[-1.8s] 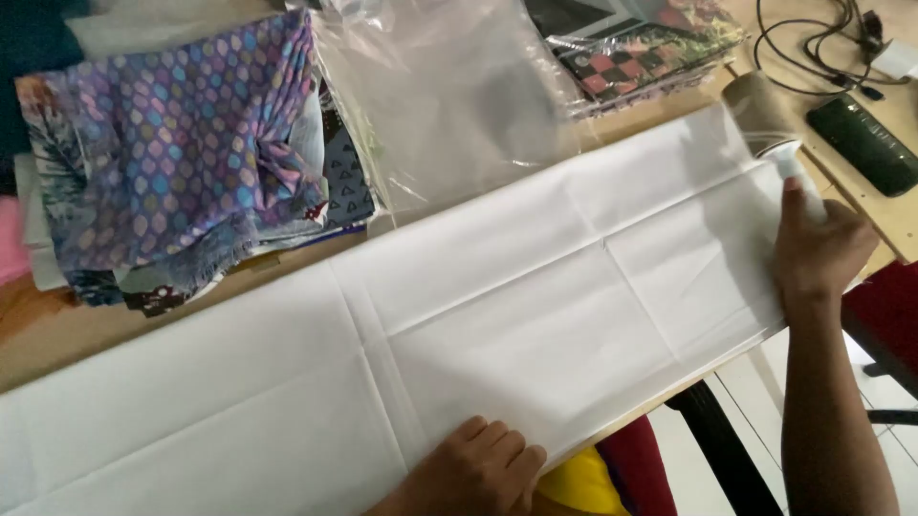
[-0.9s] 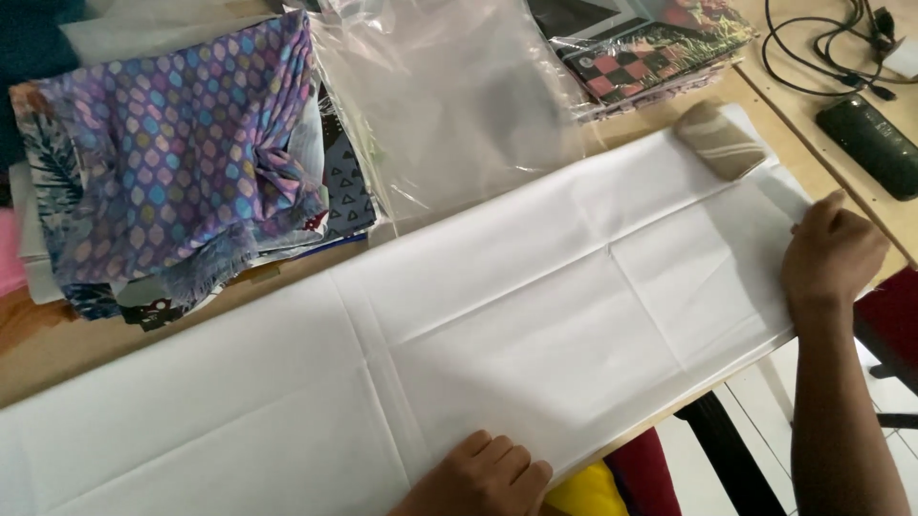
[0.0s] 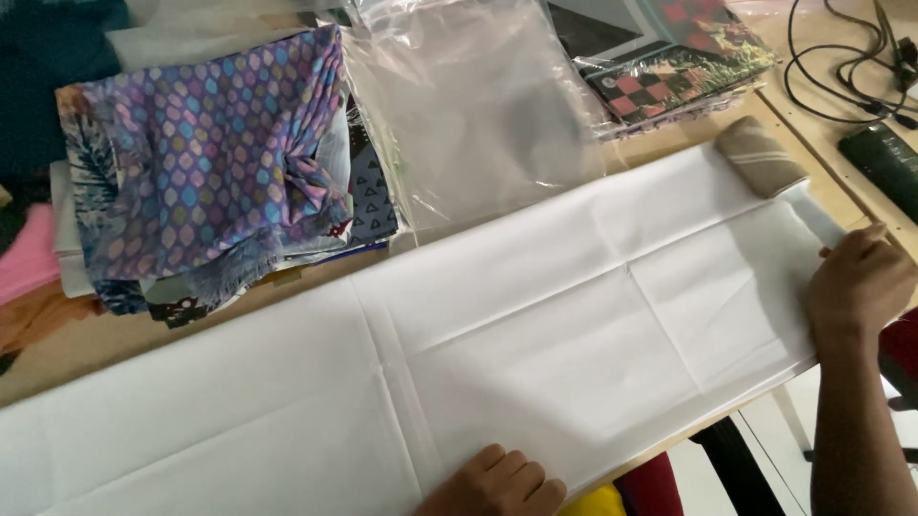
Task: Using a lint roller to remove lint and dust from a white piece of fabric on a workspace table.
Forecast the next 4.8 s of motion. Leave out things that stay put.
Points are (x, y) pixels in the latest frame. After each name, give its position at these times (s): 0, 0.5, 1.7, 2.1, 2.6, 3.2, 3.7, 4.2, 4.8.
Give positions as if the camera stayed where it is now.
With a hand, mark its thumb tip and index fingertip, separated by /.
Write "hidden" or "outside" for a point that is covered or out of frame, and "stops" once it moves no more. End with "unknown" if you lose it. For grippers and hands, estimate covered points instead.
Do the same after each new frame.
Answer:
lint roller with white handle: (773, 171) (776, 158) (466, 287) (471, 322) (502, 267) (470, 295) (482, 233) (461, 263) (461, 271)
left hand: (538, 474)/(536, 493) (543, 492)/(532, 502) (304, 313)/(301, 317) (306, 312)/(300, 316) (300, 316)/(295, 317) (322, 312)/(319, 306) (317, 306)/(317, 304) (319, 309)/(320, 305) (324, 313)/(325, 303)
right hand: (882, 222)/(825, 252) (839, 249)/(849, 239) (537, 345)/(568, 333) (553, 352)/(562, 330) (548, 314)/(565, 315) (506, 307)/(521, 289) (518, 263)/(545, 258) (500, 286)/(519, 270) (500, 287)/(519, 275)

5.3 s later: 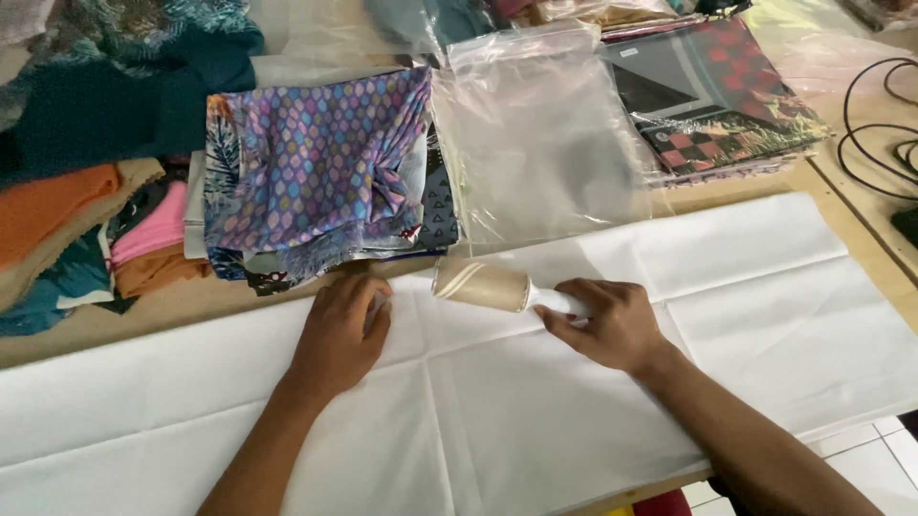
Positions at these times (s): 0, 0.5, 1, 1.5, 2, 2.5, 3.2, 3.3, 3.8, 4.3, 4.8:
lint roller with white handle: (505, 290) (503, 309) (501, 300) (506, 296) (515, 276) (515, 282) (485, 366) (506, 359) stops
left hand: (386, 307)/(389, 296) (386, 306)/(390, 298) (386, 306)/(390, 297) (387, 305)/(390, 297) (386, 308)/(389, 299) (383, 310)/(387, 298) (382, 311)/(385, 304) (385, 310)/(386, 303) (394, 319)/(397, 304) (396, 319)/(407, 311) (395, 316)/(406, 310)
right hand: (541, 306)/(563, 303) (545, 315)/(563, 307) (542, 311)/(562, 303) (544, 309)/(564, 299) (546, 296)/(563, 278) (552, 307)/(544, 272) (479, 388)/(483, 309) (498, 367)/(499, 294) outside/(435, 501) outside/(256, 478) (380, 236)/(373, 223)

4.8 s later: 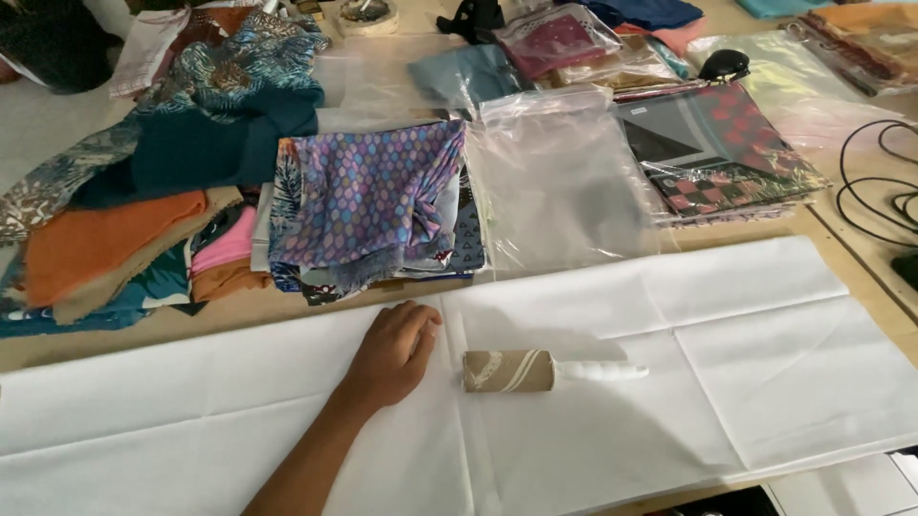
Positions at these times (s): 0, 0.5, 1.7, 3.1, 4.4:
lint roller with white handle: (532, 370) (532, 370) (530, 311) (552, 284) (536, 302)
right hand: (417, 261)/(412, 250) outside (564, 319)/(564, 299) (606, 272)/(621, 304) (593, 294)/(607, 316)

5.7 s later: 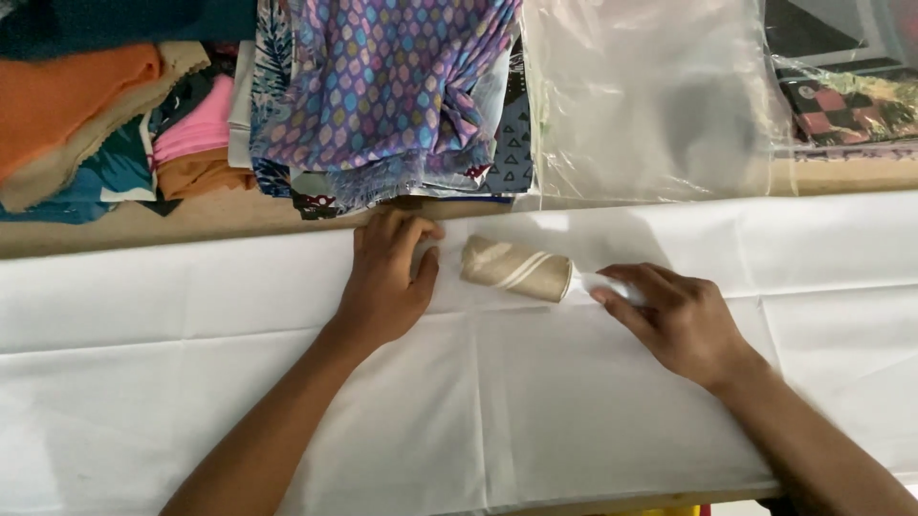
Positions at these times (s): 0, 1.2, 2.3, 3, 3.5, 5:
lint roller with white handle: (542, 275) (545, 298) (583, 414) (614, 438) (588, 403) (617, 246)
right hand: (604, 300)/(609, 275) (595, 316)/(607, 291) (629, 327)/(640, 348) (646, 330)/(647, 357) (638, 315)/(671, 337) (703, 227)/(722, 273)

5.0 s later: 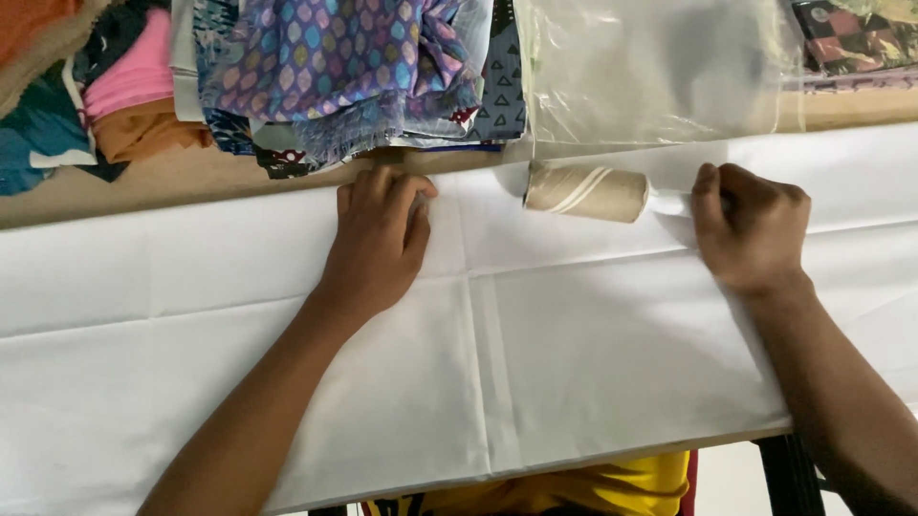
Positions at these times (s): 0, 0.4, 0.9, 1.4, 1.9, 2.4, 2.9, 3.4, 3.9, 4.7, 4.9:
lint roller with white handle: (617, 195) (585, 207) (587, 221) (579, 216) (601, 187) (605, 179) (599, 194) (588, 193) (592, 188) (590, 198) (608, 180)
right hand: (711, 169)/(729, 219) (677, 183)/(699, 225) (686, 187)/(673, 222) (672, 189)/(689, 230) (695, 170)/(709, 217) (703, 166)/(716, 216) (700, 178)/(685, 210) (684, 177)/(689, 217) (690, 175)/(702, 219) (686, 178)/(670, 208) (708, 171)/(685, 201)

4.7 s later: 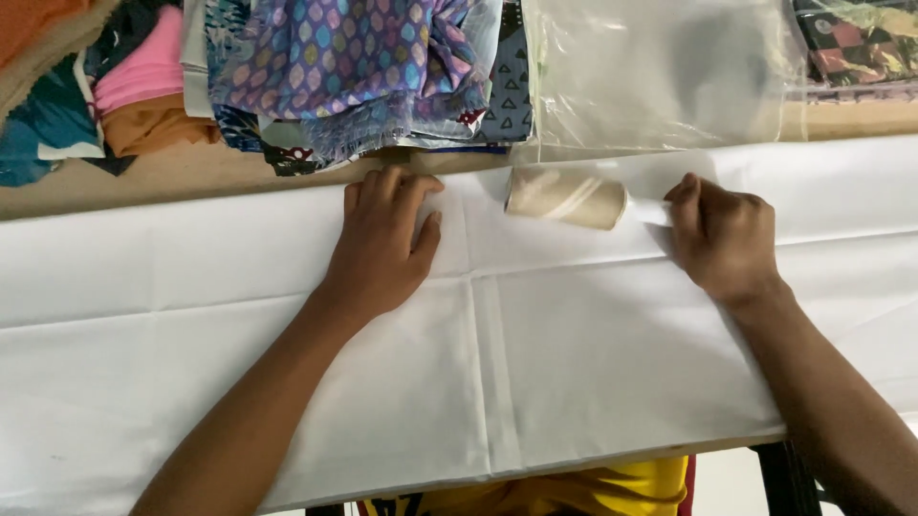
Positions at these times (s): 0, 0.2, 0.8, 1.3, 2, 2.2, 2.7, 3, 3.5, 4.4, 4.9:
lint roller with white handle: (594, 202) (612, 184) (640, 188) (697, 206) (672, 210) (656, 218) (608, 216) (595, 217) (597, 210) (593, 200) (597, 194)
right hand: (690, 183)/(674, 213) (712, 177)/(689, 207) (710, 172)/(735, 223) (711, 191)/(716, 232) (706, 188)/(703, 240) (750, 182)/(711, 214) (714, 191)/(701, 224) (694, 190)/(690, 220) (694, 183)/(703, 225) (692, 184)/(708, 229) (695, 182)/(717, 228)

